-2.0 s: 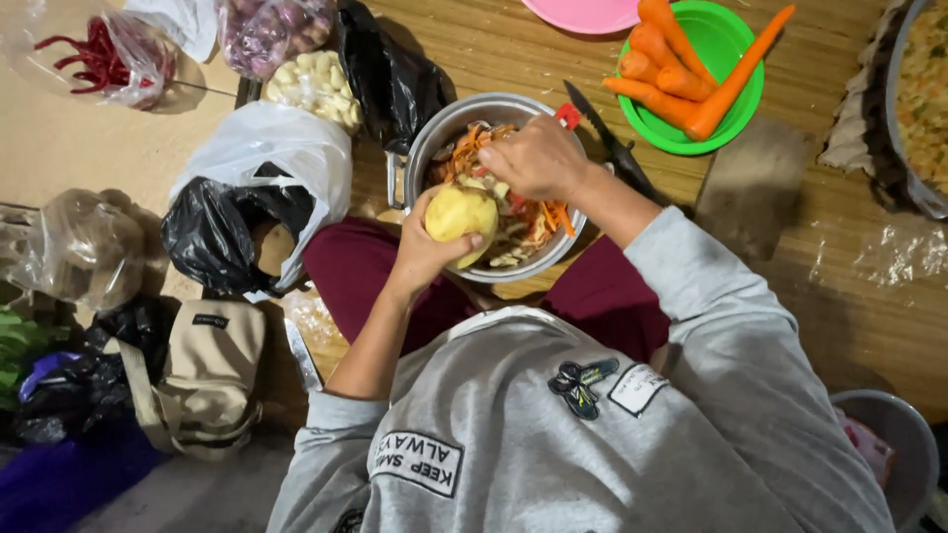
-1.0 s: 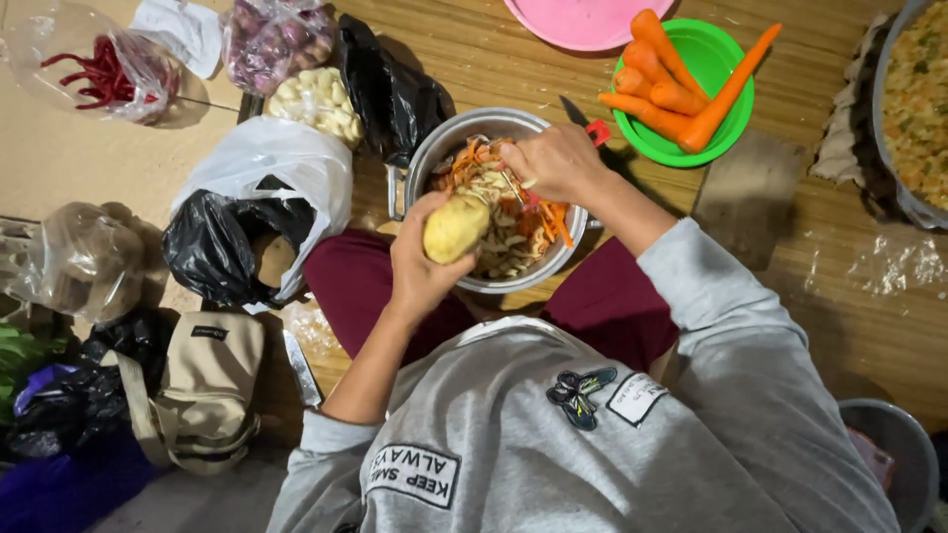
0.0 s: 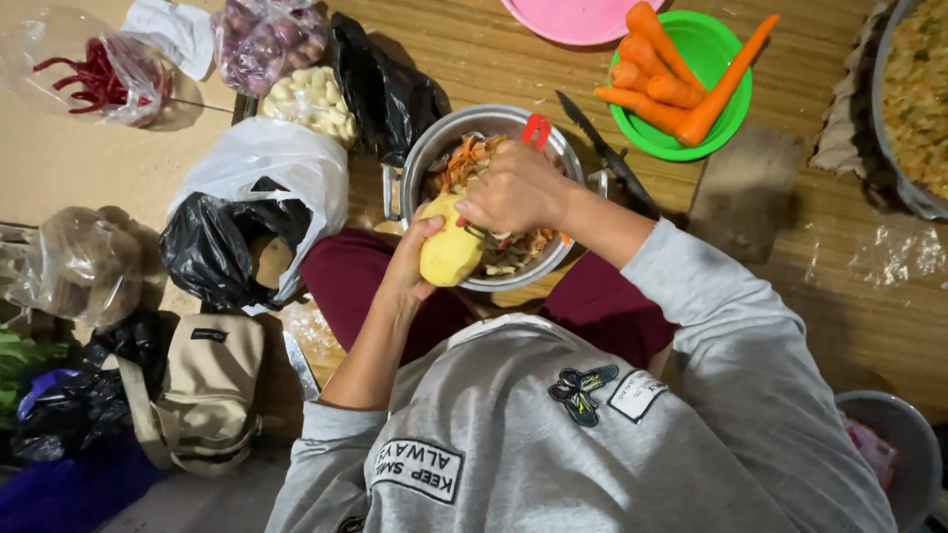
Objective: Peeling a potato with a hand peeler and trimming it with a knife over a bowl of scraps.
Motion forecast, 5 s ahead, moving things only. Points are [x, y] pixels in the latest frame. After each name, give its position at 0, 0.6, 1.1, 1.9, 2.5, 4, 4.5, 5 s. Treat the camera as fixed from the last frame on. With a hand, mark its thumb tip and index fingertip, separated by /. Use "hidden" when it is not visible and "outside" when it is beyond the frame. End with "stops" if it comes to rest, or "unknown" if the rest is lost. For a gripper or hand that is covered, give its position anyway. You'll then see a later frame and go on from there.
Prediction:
peeled yellow potato: [449, 244] [443, 256] [443, 259] [426, 226] [273, 200] hidden hidden [244, 175]
red hand peeler: [510, 172] [507, 171] [522, 170] [536, 171] [519, 207] [547, 158] [548, 151] [525, 202]
left hand: [437, 218]/[440, 205] [419, 226]/[464, 230] [427, 240]/[454, 220] [442, 260]/[382, 175] [288, 174]/[265, 162] [344, 191]/[270, 177] [543, 214]/[560, 204] [304, 236]/[290, 220]
right hand: [458, 209]/[492, 202] [458, 208]/[494, 206] [463, 191]/[491, 194] [484, 167]/[500, 171] [469, 191]/[506, 214] [503, 167]/[518, 155] [518, 160]/[522, 153] [490, 208]/[506, 197]

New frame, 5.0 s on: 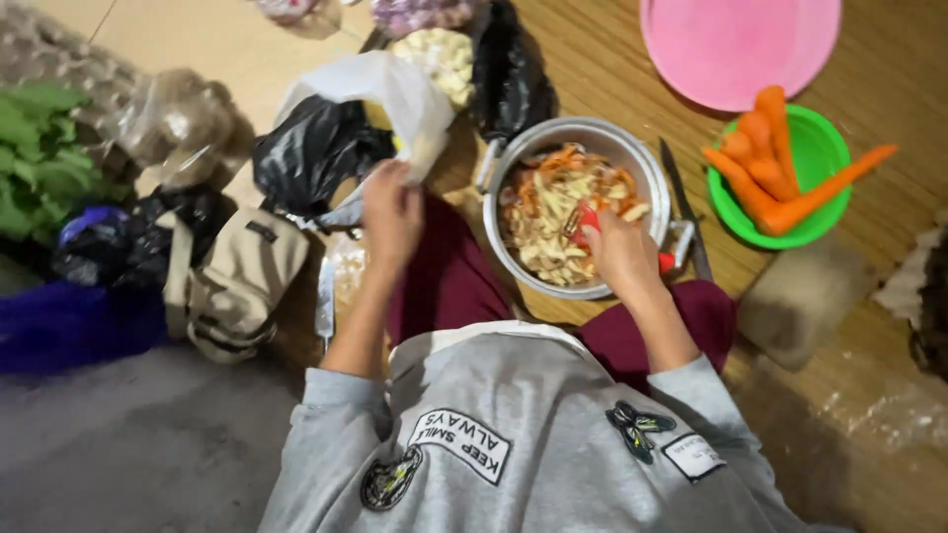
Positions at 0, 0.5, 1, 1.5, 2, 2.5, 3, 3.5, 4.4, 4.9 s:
brown-skinned potato: [345, 192] [345, 192] [346, 181] [311, 192] [437, 181] [584, 224] [593, 239] [590, 238] [572, 240] [566, 233]
red hand peeler: [619, 241] [611, 247] [607, 249] [611, 249] [617, 235] [620, 261] [611, 279] [637, 251] [681, 200] [683, 201]
left hand: [416, 190]/[412, 171] [360, 193]/[327, 180] [370, 189]/[317, 165] [346, 203]/[262, 170] [393, 179]/[444, 171] [579, 259]/[581, 164] [602, 290]/[603, 174] [596, 278]/[603, 200] [572, 274]/[577, 205] [565, 265]/[568, 197]
right hand: [586, 233]/[602, 230] [579, 235]/[594, 232] [576, 237]/[589, 234] [579, 236]/[593, 233] [600, 224]/[602, 229] [655, 208]/[612, 212] [626, 223]/[618, 260] [651, 192]/[634, 216] [628, 197]/[645, 202] [629, 192]/[651, 207]

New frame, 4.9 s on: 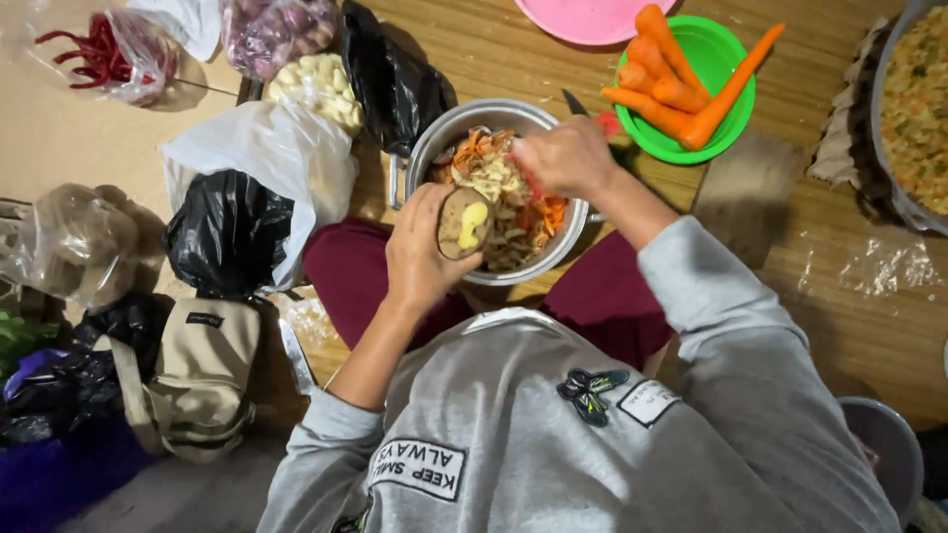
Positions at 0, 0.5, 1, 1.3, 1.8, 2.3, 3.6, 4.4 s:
brown-skinned potato: [464, 222] [462, 209] [470, 204] [475, 211] [473, 210] [475, 213] [474, 205] [453, 202]
red hand peeler: [567, 150] [521, 170] [535, 162] [557, 133] [542, 161] [552, 142] [524, 154] [534, 168]
left hand: [478, 252]/[449, 187] [487, 240]/[450, 172] [487, 233]/[457, 168] [492, 244]/[465, 174] [498, 245]/[463, 173] [496, 252]/[466, 177] [483, 238]/[459, 167] [478, 236]/[439, 167]
right hand: [511, 159]/[542, 165] [466, 195]/[496, 193] [478, 183]/[511, 180] [497, 154]/[527, 156] [486, 181]/[516, 179] [490, 166]/[524, 170] [478, 180]/[507, 173] [479, 169]/[508, 171]

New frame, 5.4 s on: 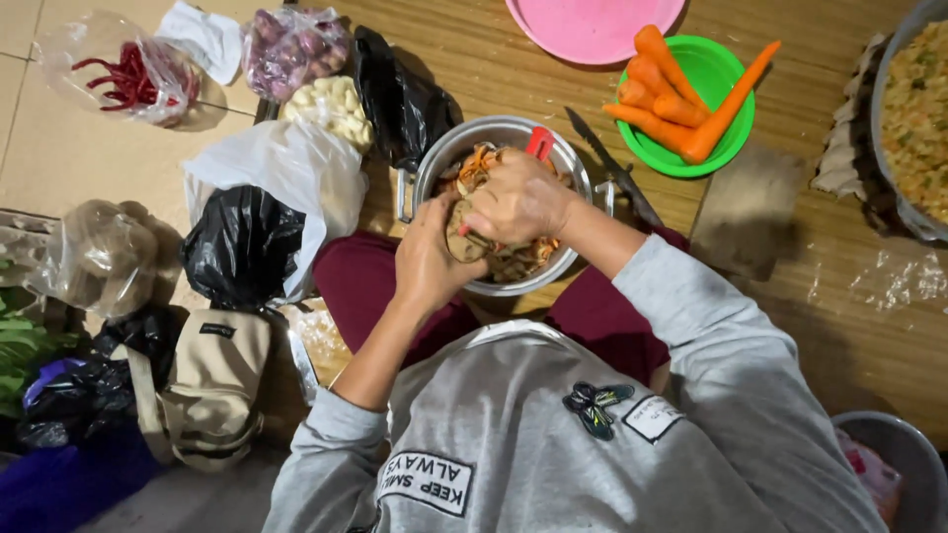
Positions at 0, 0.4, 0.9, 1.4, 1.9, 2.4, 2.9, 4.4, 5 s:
brown-skinned potato: [467, 232] [468, 234] [490, 212] [490, 222] [486, 230] [472, 243] [464, 254] stops
red hand peeler: [512, 184] [555, 160] [599, 234] [557, 211] [567, 182] [541, 196] [540, 197] [544, 173] [541, 187]
left hand: [482, 263]/[459, 195] [486, 267]/[457, 198] [498, 239]/[475, 190] [501, 249]/[477, 185] [496, 259]/[484, 193] [487, 270]/[468, 212] [492, 282]/[461, 223] [479, 288]/[463, 210] [476, 296]/[464, 209]
right hand: [464, 218]/[493, 209] [508, 167]/[535, 171] [560, 196]/[580, 222] [505, 195]/[530, 210] [516, 183]/[542, 185] [499, 198]/[518, 205] [498, 194]/[520, 206] [502, 187]/[530, 187] [499, 190]/[522, 206]

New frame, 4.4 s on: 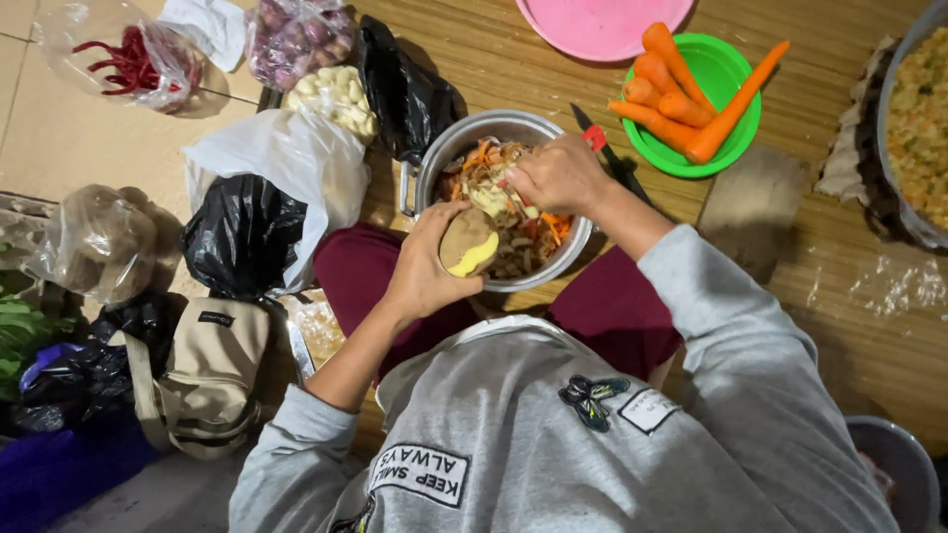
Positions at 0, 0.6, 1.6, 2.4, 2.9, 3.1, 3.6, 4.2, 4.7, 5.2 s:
brown-skinned potato: [468, 243] [466, 244] [463, 221] [464, 239] [465, 243] [460, 232] [462, 232] [468, 226] [464, 242] [461, 241]
red hand peeler: [551, 167] [549, 181] [505, 217] [562, 178] [537, 187] [533, 207] [529, 207] [528, 229] [514, 229] [536, 192]
left hand: [483, 282]/[470, 203] [481, 290]/[470, 202] [492, 252]/[453, 172] [481, 275]/[465, 196] [480, 279]/[462, 201] [483, 274]/[456, 188] [484, 264]/[456, 195] [497, 261]/[461, 184] [497, 275]/[463, 213] [489, 278]/[460, 203]
right hand: [509, 181]/[537, 181] [507, 183]/[529, 200] [497, 171]/[500, 215] [515, 171]/[542, 177] [488, 195]/[509, 199] [513, 169]/[529, 196] [481, 206]/[508, 209] [512, 160]/[520, 197] [491, 189]/[510, 226] [491, 196]/[519, 201]

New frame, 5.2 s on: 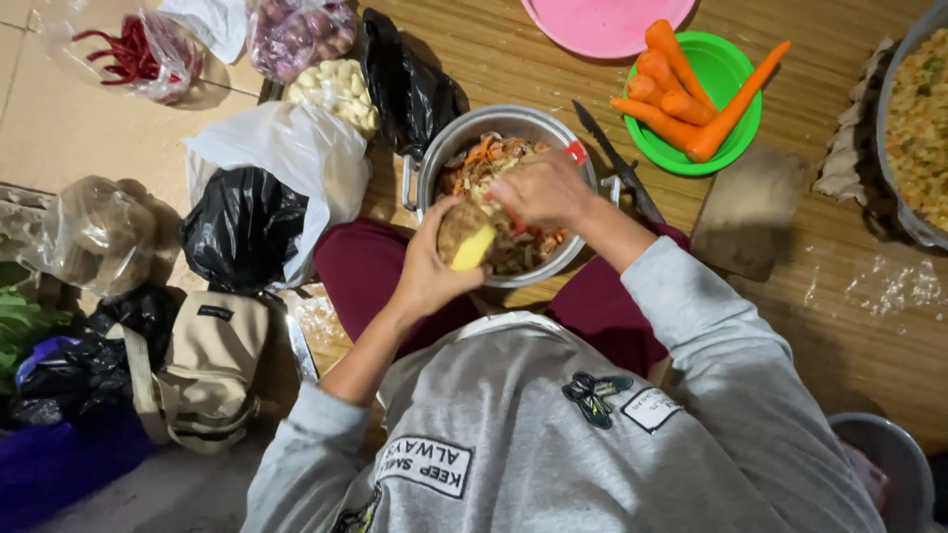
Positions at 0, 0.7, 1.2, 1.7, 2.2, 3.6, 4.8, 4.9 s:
brown-skinned potato: [465, 237] [449, 228] [478, 206] [476, 233] [471, 234] [463, 235] [468, 224] [470, 225]
red hand peeler: [541, 188] [520, 212] [523, 232] [550, 199] [530, 190] [522, 194] [525, 189] [525, 186]
left hand: [493, 274]/[465, 199] [486, 265]/[444, 188] [463, 204]/[442, 184] [487, 259]/[465, 190] [488, 266]/[462, 196] [470, 265]/[457, 201] [481, 265]/[470, 190] [486, 267]/[473, 191]
right hand: [495, 192]/[524, 197] [504, 181]/[523, 217] [513, 163]/[519, 204] [505, 185]/[527, 199] [491, 215]/[518, 210] [469, 219]/[500, 210] [470, 215]/[503, 209] [477, 214]/[503, 207]

